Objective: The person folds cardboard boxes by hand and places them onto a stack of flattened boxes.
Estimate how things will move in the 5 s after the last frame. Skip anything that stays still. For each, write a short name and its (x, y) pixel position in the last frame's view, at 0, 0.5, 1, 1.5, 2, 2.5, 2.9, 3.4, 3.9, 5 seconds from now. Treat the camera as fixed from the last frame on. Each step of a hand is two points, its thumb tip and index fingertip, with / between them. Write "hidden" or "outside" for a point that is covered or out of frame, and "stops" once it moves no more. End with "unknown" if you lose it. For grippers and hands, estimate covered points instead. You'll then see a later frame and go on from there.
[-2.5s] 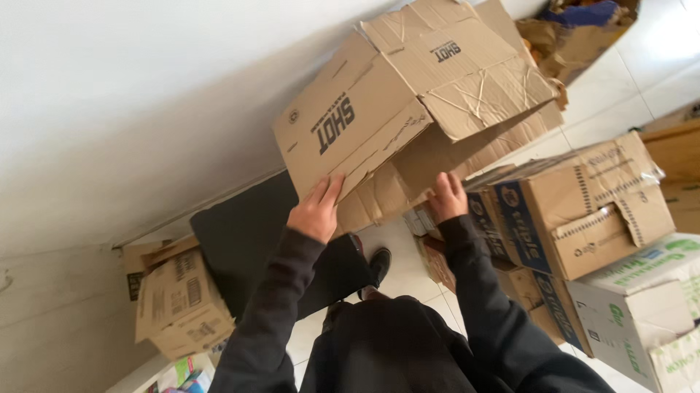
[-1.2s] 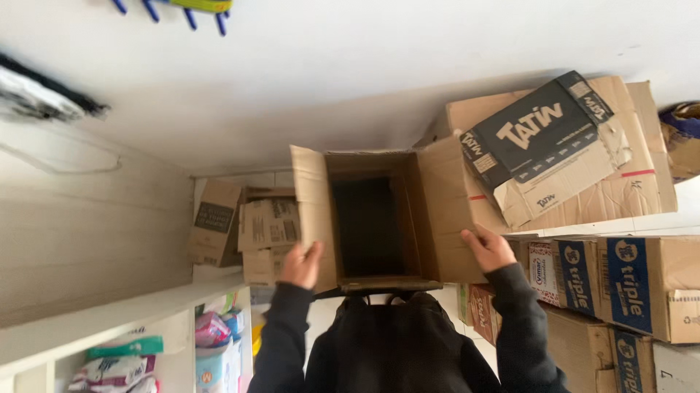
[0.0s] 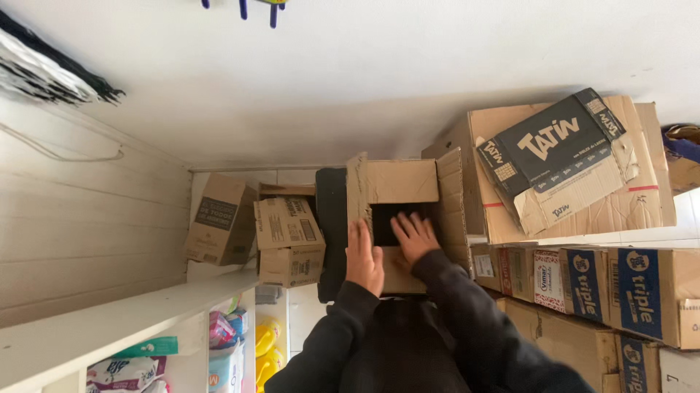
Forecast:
brown SHOT cardboard box: (402, 222) (396, 217) (394, 221) (394, 219) (394, 222) (396, 221) (389, 221) (394, 227) (399, 228) (404, 162)
left hand: (373, 244)/(359, 218) (407, 228)/(388, 206) (400, 184)/(401, 164) (402, 184)/(400, 162) (389, 251)/(383, 213) (389, 226)/(376, 203) (381, 227)/(377, 194) (368, 225)/(377, 176) (385, 233)/(369, 183) (308, 217)/(339, 208)
right hand: (404, 251)/(396, 216) (396, 219)/(423, 173) (424, 220)/(428, 183) (404, 236)/(400, 199) (394, 251)/(391, 240) (408, 275)/(424, 264) (403, 282)/(419, 272) (410, 288)/(419, 281) (393, 280)/(396, 275) (480, 209)/(478, 200)

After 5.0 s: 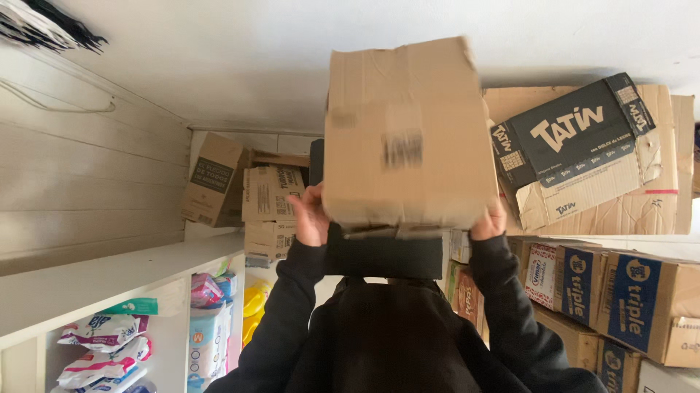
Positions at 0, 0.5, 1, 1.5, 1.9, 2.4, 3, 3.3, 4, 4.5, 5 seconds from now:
brown SHOT cardboard box: (405, 142) (388, 193) (386, 200) (390, 204) (393, 205) (387, 206) (388, 210) (390, 212) (390, 216) (374, 212) (377, 213)
left hand: (294, 195)/(329, 188) (379, 265)/(349, 210) (366, 272)/(367, 248) (365, 243)/(342, 239) (373, 246)/(371, 211) (395, 180)/(404, 153) (413, 164)/(398, 170) (418, 198)/(412, 181) (363, 244)/(364, 215) (371, 226)/(367, 205) (374, 263)/(351, 213)
right hand: (483, 199)/(482, 189) (431, 218)/(433, 203) (395, 171)/(444, 132) (429, 172)/(420, 171) (405, 190)/(421, 160) (422, 187)/(436, 150) (402, 200)/(406, 167) (390, 228)/(400, 200) (364, 259)/(363, 229) (371, 270)/(372, 258) (373, 262)/(374, 257)

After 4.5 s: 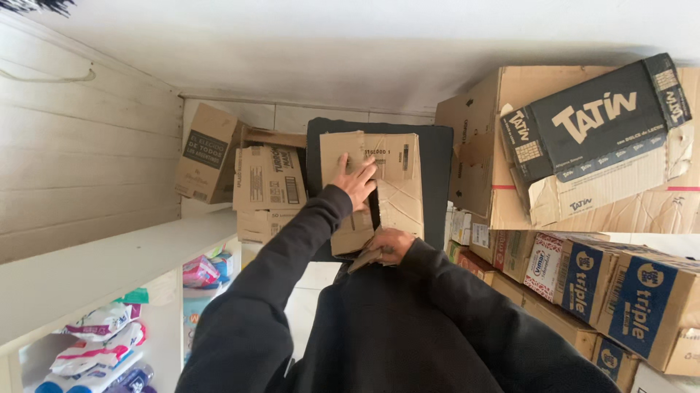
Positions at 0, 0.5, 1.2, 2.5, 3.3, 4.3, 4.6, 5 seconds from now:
brown SHOT cardboard box: (373, 196) (377, 198) (392, 195) (437, 296) (452, 309) (429, 255) (431, 246) (437, 242)
left hand: (370, 211)/(366, 189) (371, 251)/(348, 197) (371, 235)/(343, 205) (464, 286)/(462, 251) (502, 294)/(496, 272) (459, 247)/(454, 226) (460, 248)/(453, 224) (462, 255)/(461, 236)
right hand: (368, 258)/(369, 245) (370, 250)/(371, 244) (410, 237)/(444, 214) (481, 344)/(463, 354) (488, 356)/(466, 367) (454, 283)/(445, 292) (456, 271)/(448, 279) (449, 266)/(447, 271)

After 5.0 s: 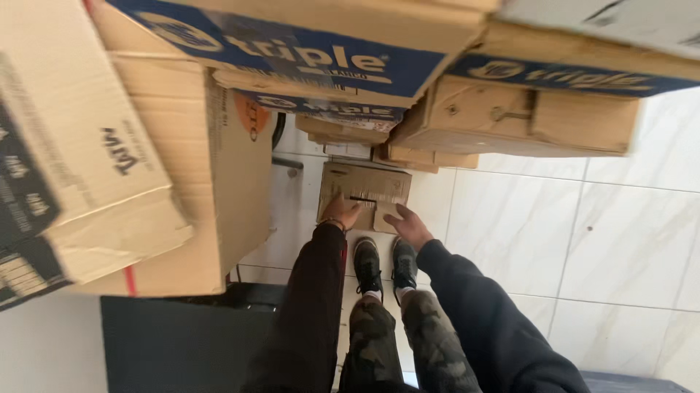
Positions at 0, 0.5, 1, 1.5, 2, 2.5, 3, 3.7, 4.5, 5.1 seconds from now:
black and brown Tatin cardboard box: (66, 164) (66, 164) (66, 164) (57, 111) (73, 148) outside hidden outside outside outside
left hand: (362, 201)/(341, 190) (352, 231)/(362, 217) (93, 252)/(22, 182) (138, 225)/(124, 181) (184, 276)/(154, 237) outside unknown
right hand: (382, 213)/(398, 204) (366, 219)/(358, 220) (274, 256)/(274, 262) (268, 271)/(272, 270) (159, 290)/(235, 239) (161, 349)/(185, 238) outside outside outside outside

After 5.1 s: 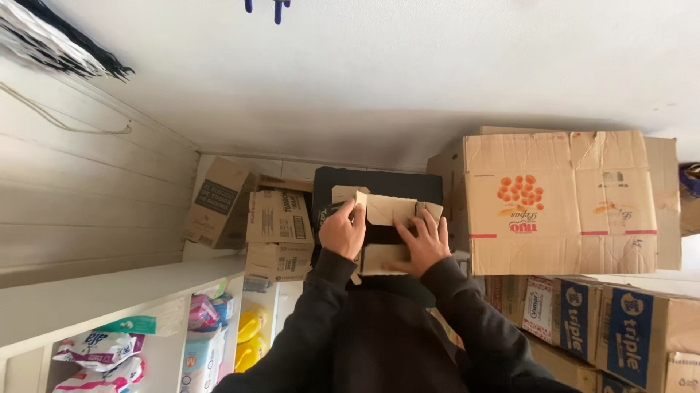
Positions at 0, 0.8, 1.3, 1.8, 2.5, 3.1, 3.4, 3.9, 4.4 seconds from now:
black and brown Tatin cardboard box: (387, 233) (366, 228) (361, 228) (360, 230) (367, 231) (364, 232) (366, 229) (373, 230) (404, 216)
left hand: (356, 204)/(354, 204) (357, 226)/(350, 199) (372, 215)/(366, 201) (378, 208)/(366, 200) (364, 263)/(358, 239) (365, 245)/(353, 229) (358, 242)/(362, 213) (341, 212)/(338, 211) (374, 243)/(354, 205)
right hand: (386, 274)/(393, 217) (376, 233)/(390, 198) (384, 238)/(383, 200) (361, 254)/(367, 214) (368, 262)/(366, 243) (366, 282)/(376, 273) (365, 264)/(361, 248) (404, 206)/(397, 210) (458, 236)/(436, 222)

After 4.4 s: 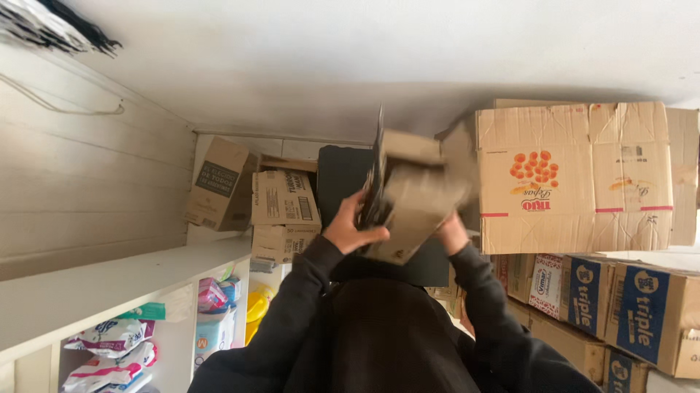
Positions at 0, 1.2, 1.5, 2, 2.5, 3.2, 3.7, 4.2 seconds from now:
black and brown Tatin cardboard box: (416, 196) (399, 202) (402, 200) (393, 201) (392, 203) (392, 209) (395, 213) (412, 213)
left hand: (388, 226)/(364, 186) (412, 207)/(400, 178) (408, 187)/(405, 177) (405, 166)/(398, 160) (390, 186)/(394, 179) (379, 221)/(367, 197) (395, 209)/(400, 179) (397, 218)/(384, 184)
right hand: (471, 215)/(447, 201) (417, 198)/(427, 172) (426, 196)/(431, 174) (416, 205)/(415, 183) (395, 211)/(408, 194) (387, 238)/(392, 231) (392, 251)/(389, 224) (394, 258)/(448, 200)

